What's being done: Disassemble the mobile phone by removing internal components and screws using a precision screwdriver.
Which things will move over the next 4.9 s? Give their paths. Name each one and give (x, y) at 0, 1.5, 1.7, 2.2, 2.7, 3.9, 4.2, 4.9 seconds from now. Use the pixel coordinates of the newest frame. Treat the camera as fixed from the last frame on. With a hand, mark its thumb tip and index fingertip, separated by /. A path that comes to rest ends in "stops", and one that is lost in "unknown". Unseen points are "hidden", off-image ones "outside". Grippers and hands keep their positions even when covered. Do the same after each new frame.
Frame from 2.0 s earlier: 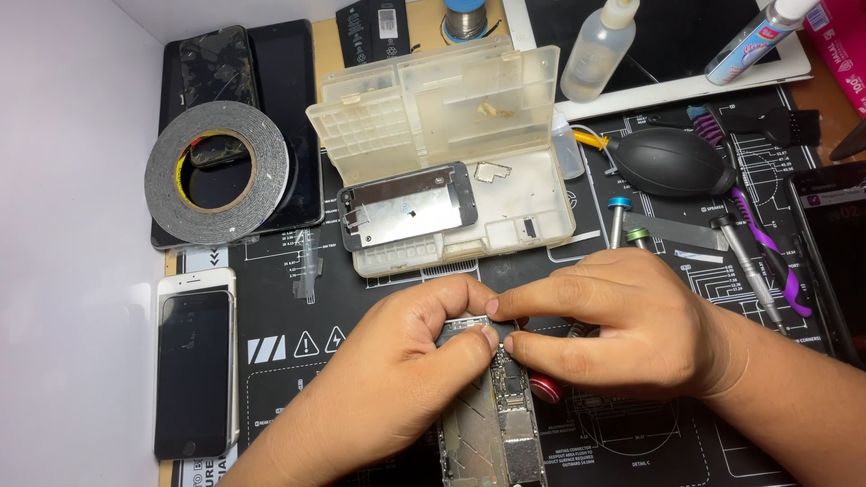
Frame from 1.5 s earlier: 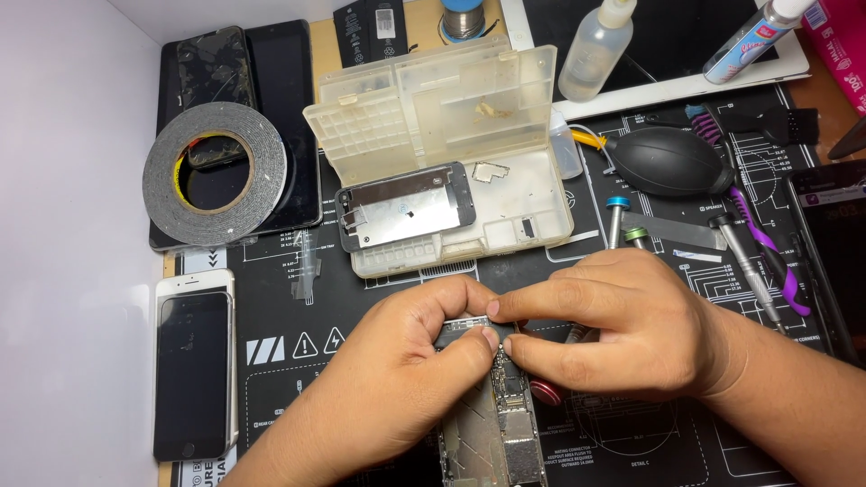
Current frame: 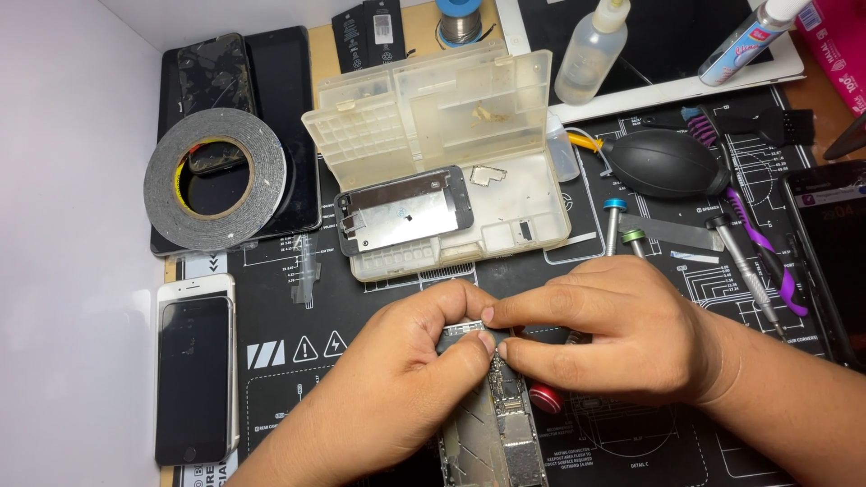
red-capped precision screwdriver: (547, 396) (543, 392) (540, 390) (538, 384) (536, 384) (529, 376) (531, 379) (536, 383)
left hand: (487, 331)/(505, 344) (487, 331)/(505, 338) (489, 339)/(501, 339) (482, 332)/(502, 335) (477, 332)/(506, 333) (480, 324)/(501, 325) (474, 326)/(498, 326) (480, 325)/(509, 325)

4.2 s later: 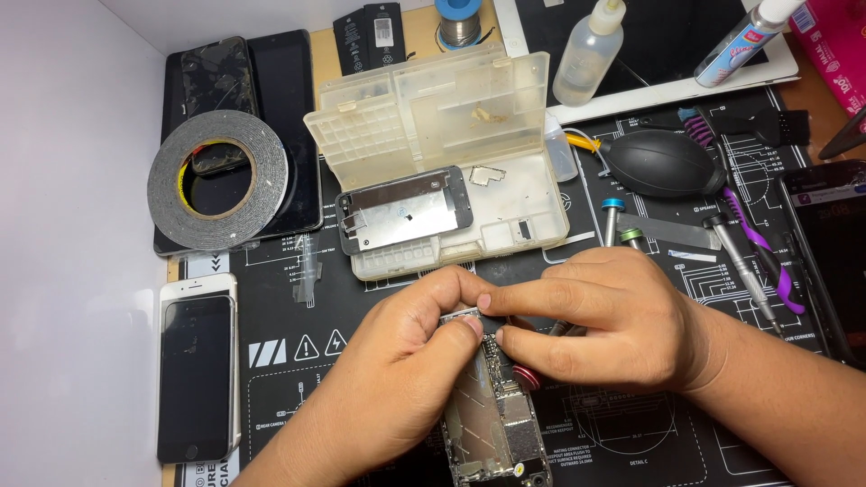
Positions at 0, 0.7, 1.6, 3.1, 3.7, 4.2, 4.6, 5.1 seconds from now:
red-capped precision screwdriver: (528, 375) (532, 378) (533, 378) (535, 387) (529, 381) (531, 381) (532, 384) (537, 392)
left hand: (471, 322)/(495, 323) (477, 321)/(505, 322) (481, 326)/(505, 324) (486, 329)/(511, 333) (484, 326)/(505, 333) (479, 327)/(500, 331) (479, 331)/(503, 331) (481, 334)/(506, 338)
right hand: (512, 333)/(506, 336) (520, 338)/(505, 333) (515, 344)/(499, 333) (522, 352)/(500, 343) (517, 346)/(502, 338) (520, 349)/(503, 338) (516, 348)/(508, 343) (522, 359)/(504, 347)

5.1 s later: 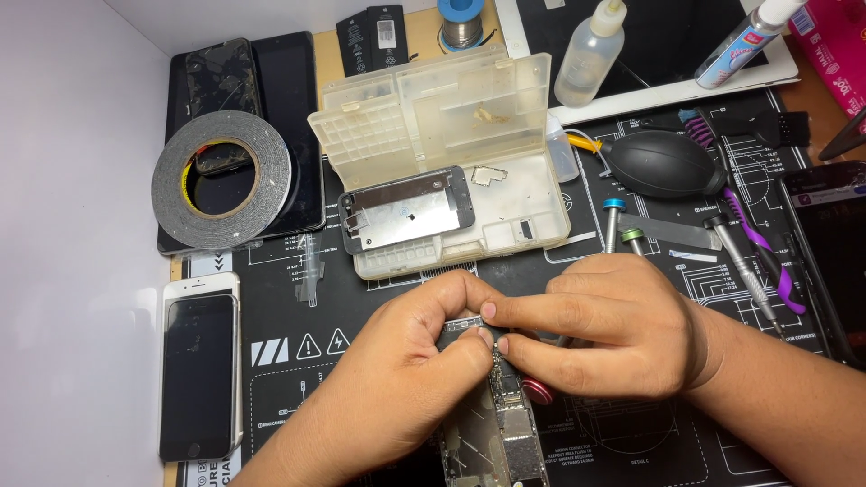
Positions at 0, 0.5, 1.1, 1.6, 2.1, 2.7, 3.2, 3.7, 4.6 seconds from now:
opened phone with exposed circuit board: (490, 407) (489, 406) (481, 286) (516, 267) (518, 274) (525, 271) (518, 279) (515, 281) (515, 286)
red-capped precision screwdriver: (539, 390) (536, 389) (603, 255) (624, 234) (636, 263) (642, 256) (635, 283) (632, 293) (637, 298)
left hand: (483, 332)/(508, 336) (485, 331)/(501, 338) (423, 250)/(435, 219) (443, 255)/(466, 239) (453, 268)/(462, 266) (448, 266)/(463, 274) (445, 278)/(457, 271) (446, 278)/(457, 272) (445, 288)/(457, 274)
right hand: (524, 357)/(505, 345) (522, 355)/(500, 343) (542, 250)/(509, 252) (540, 236)/(543, 240) (540, 245)/(543, 244) (542, 241)/(545, 239) (534, 259)/(538, 252) (528, 268)/(538, 261) (527, 273)/(538, 260)

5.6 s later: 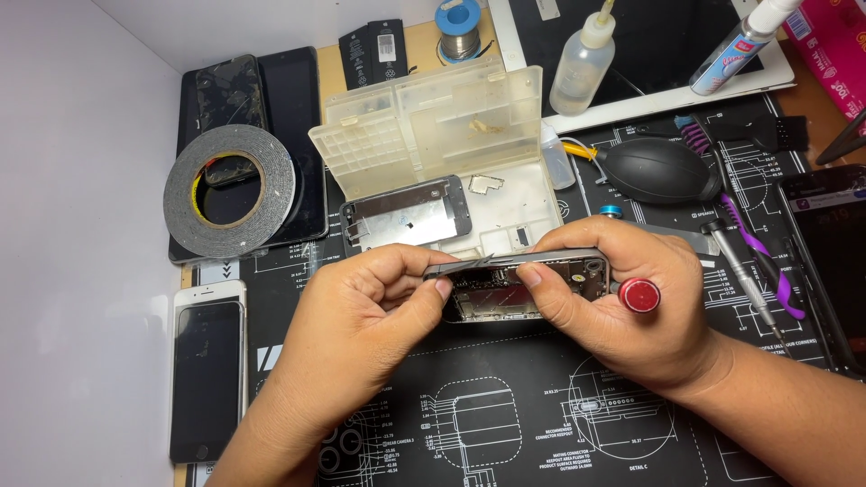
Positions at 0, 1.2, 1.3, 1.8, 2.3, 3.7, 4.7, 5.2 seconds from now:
opened phone with exposed circuit board: (516, 285) (512, 289) (512, 290) (519, 289) (526, 290) (483, 277) (484, 290) (472, 323)
red-capped precision screwdriver: (636, 294) (635, 287) (636, 283) (653, 288) (667, 285) (593, 302) (579, 317) (574, 329)
left hand: (446, 286)/(465, 270) (443, 296)/(456, 275) (443, 295)/(455, 274) (447, 289)/(466, 263) (449, 280)/(473, 256) (437, 304)/(435, 295) (467, 342)/(457, 305) (466, 355)/(461, 329)
right hand: (526, 271)/(537, 259) (528, 269)/(536, 263) (529, 266)/(536, 261) (543, 259)/(537, 244) (551, 254)/(545, 239) (527, 270)/(513, 255) (524, 290)/(503, 267) (545, 332)/(499, 282)

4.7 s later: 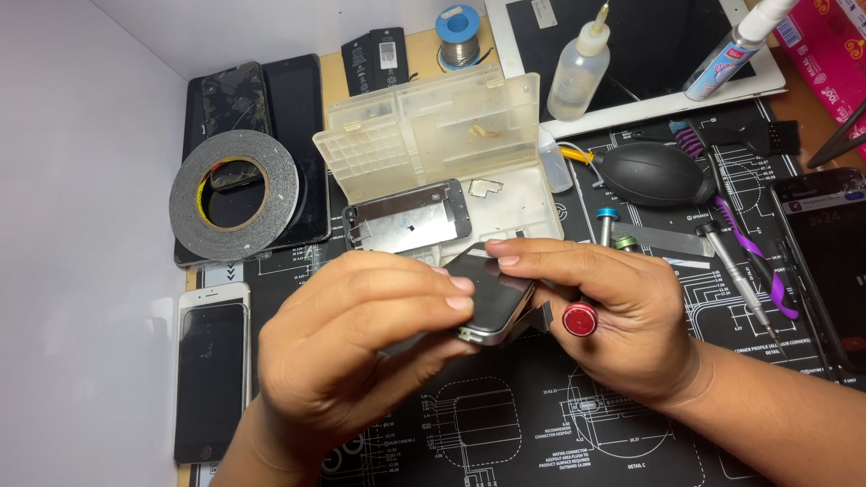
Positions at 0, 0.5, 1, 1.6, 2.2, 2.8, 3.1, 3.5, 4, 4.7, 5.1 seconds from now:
opened phone with exposed circuit board: (486, 292) (475, 324) (469, 308) (465, 309) (471, 296) (476, 296) (474, 294) (469, 294) (447, 320) (474, 395) (474, 393)
red-capped precision screwdriver: (579, 318) (574, 330) (569, 336) (575, 350) (586, 334) (590, 330) (585, 329) (580, 336) (644, 319) (634, 184) (627, 166)
left hand: (470, 342)/(460, 306) (469, 355)/(464, 329) (472, 337)/(456, 299) (440, 280)/(439, 275) (418, 262)/(444, 240) (412, 261)/(445, 242) (411, 253)/(442, 241) (440, 273)/(439, 230) (414, 261)/(439, 247) (509, 341)/(519, 348) (510, 339)/(522, 352)
right hand: (525, 292)/(505, 269) (546, 333)/(500, 284) (516, 315)/(497, 288) (494, 341)/(497, 323) (505, 323)/(487, 291) (516, 316)/(507, 270) (514, 316)/(505, 269) (506, 319)/(497, 296) (582, 289)/(558, 281) (604, 184)/(634, 146) (594, 172)/(720, 86)

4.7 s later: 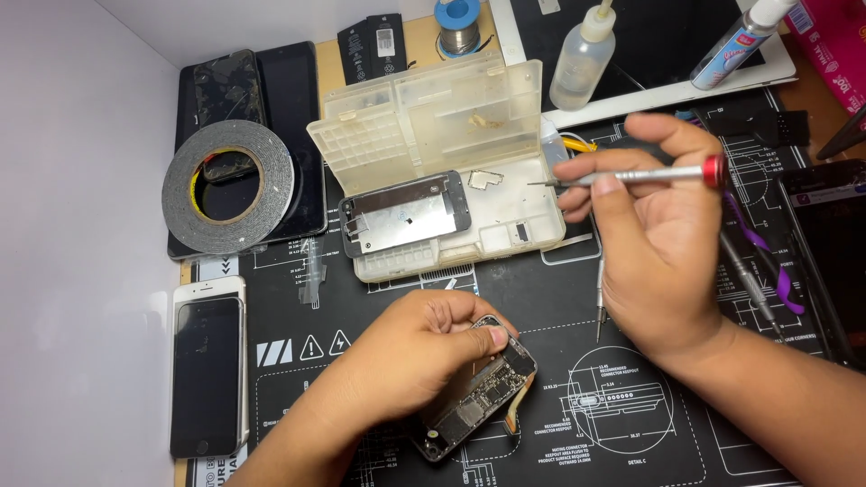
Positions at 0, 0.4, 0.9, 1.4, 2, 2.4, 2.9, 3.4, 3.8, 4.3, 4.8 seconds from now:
red-capped precision screwdriver: (633, 176) (626, 157) (614, 159) (611, 161) (597, 188) (548, 230) (541, 233) (537, 233) (543, 233) stops
left hand: (505, 336)/(515, 344) (506, 335)/(518, 347) (506, 336)/(518, 346) (505, 335)/(514, 347) (500, 329)/(520, 323) (497, 329)/(508, 311) stops
right hand: (602, 175)/(634, 135) (592, 163)/(724, 73) (583, 165)/(677, 80) (591, 171)/(676, 80) (581, 202)/(654, 100) (523, 242)/(545, 150) (522, 246)/(539, 155) (519, 250)/(534, 161) (533, 245)/(555, 149) (538, 241)/(562, 147) (539, 235)/(563, 145)

